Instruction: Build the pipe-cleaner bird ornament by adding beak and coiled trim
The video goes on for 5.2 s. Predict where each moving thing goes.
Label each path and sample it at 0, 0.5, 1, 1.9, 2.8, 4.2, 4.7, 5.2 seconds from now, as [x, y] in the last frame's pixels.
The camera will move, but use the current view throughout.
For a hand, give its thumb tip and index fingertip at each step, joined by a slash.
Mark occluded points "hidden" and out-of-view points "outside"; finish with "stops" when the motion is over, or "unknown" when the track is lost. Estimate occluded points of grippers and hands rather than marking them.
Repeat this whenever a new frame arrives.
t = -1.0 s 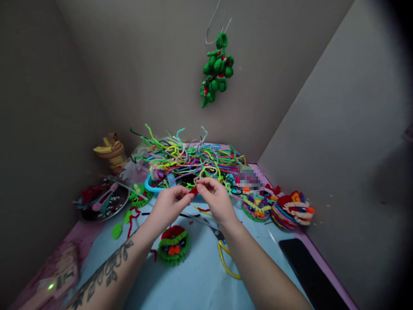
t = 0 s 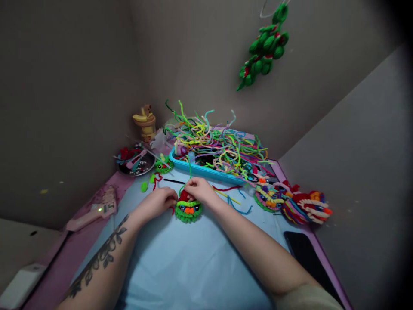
small red pipe-cleaner coil: [185, 193] [183, 197] [182, 198] [183, 199] [184, 201] [184, 200] [185, 201] [181, 199]
left hand: [174, 201]/[177, 204] [176, 206]/[179, 208] [175, 206]/[179, 208] [178, 200]/[182, 189] [182, 199]/[184, 200] [182, 197]/[183, 201] [183, 200]/[181, 203] [176, 191]/[180, 192]
right hand: [186, 190]/[186, 190] [186, 194]/[185, 193] [185, 198]/[184, 199] [194, 210]/[189, 198] [186, 218]/[178, 206] [187, 217]/[179, 205] [186, 217]/[179, 205] [190, 214]/[187, 196]

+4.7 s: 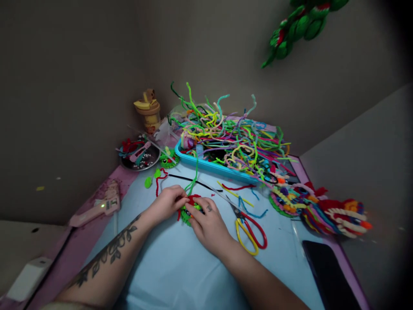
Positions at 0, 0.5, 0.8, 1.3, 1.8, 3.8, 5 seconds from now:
long red pipe cleaner: [157, 185] [157, 185] [157, 185] [157, 185] [164, 197] [213, 242] [220, 253]
left hand: [188, 199]/[186, 202] [181, 190]/[185, 189] [183, 204]/[186, 190] [183, 221]/[189, 180] [171, 187]/[167, 181] [228, 251]/[214, 221] [222, 250]/[218, 245]
right hand: [192, 219]/[184, 205] [196, 217]/[193, 197] [216, 209]/[213, 196] [215, 215]/[211, 202] [215, 213]/[212, 201] unknown

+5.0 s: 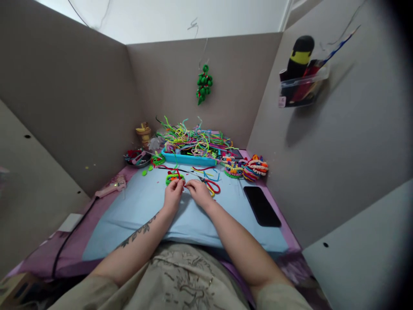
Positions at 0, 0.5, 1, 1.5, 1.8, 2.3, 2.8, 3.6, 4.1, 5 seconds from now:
long red pipe cleaner: [179, 176] [194, 172] [186, 170] [186, 170] [188, 172] [193, 170] [186, 173] [185, 172] [188, 168] [179, 177]
left hand: [183, 181]/[184, 185] [189, 186]/[191, 183] [188, 185]/[188, 180] [189, 186]/[188, 178] [190, 187]/[191, 180] [191, 185]/[189, 184] [191, 188]/[193, 190] [191, 188]/[190, 191] [189, 184]/[189, 184] [187, 183]/[186, 187]
right hand: [188, 186]/[186, 188] [190, 184]/[191, 186] [190, 182]/[189, 182] [188, 183]/[188, 184] [188, 183]/[189, 186] [192, 180]/[194, 183] [190, 183]/[193, 186] [189, 185]/[190, 189] stops

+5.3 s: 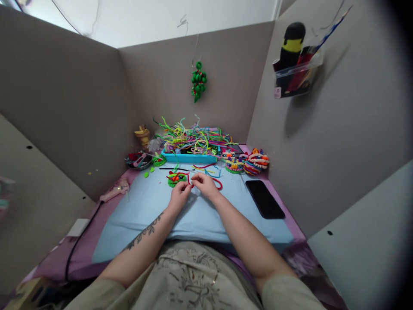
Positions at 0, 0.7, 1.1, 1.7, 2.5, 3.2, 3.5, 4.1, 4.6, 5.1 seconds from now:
long red pipe cleaner: [184, 175] [189, 172] [190, 172] [188, 172] [196, 170] [194, 170] [194, 170] [193, 170] [190, 169] [183, 177]

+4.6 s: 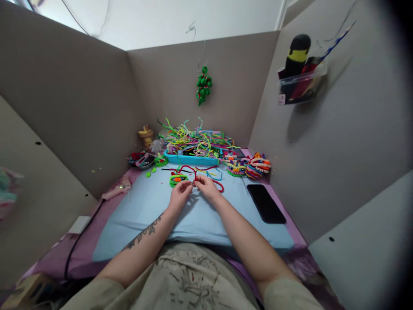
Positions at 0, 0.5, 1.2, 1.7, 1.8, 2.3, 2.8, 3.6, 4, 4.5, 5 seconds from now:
long red pipe cleaner: [192, 170] [185, 178] [186, 177] [183, 178] [183, 178] [183, 182] [184, 178] [185, 179] [189, 179] [192, 175] [195, 173]
left hand: [193, 185]/[191, 183] [190, 184]/[190, 184] [192, 186]/[190, 186] [190, 183]/[188, 187] [191, 183]/[188, 188] [190, 185]/[189, 188] [191, 185]/[190, 188] [191, 185]/[191, 189] [193, 189]/[194, 193] stops

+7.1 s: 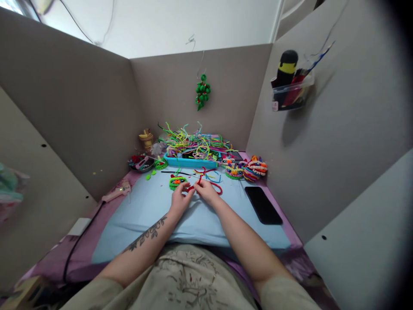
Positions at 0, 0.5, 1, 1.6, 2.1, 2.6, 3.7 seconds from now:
long red pipe cleaner: [200, 177] [198, 177] [199, 177] [198, 182] [194, 186] [196, 184] [195, 180]
left hand: [193, 190]/[191, 184] [192, 192]/[193, 189] [192, 191]/[192, 189] [188, 186]/[187, 188] [183, 183]/[185, 181] [188, 186]/[187, 184] [192, 190]/[191, 191]

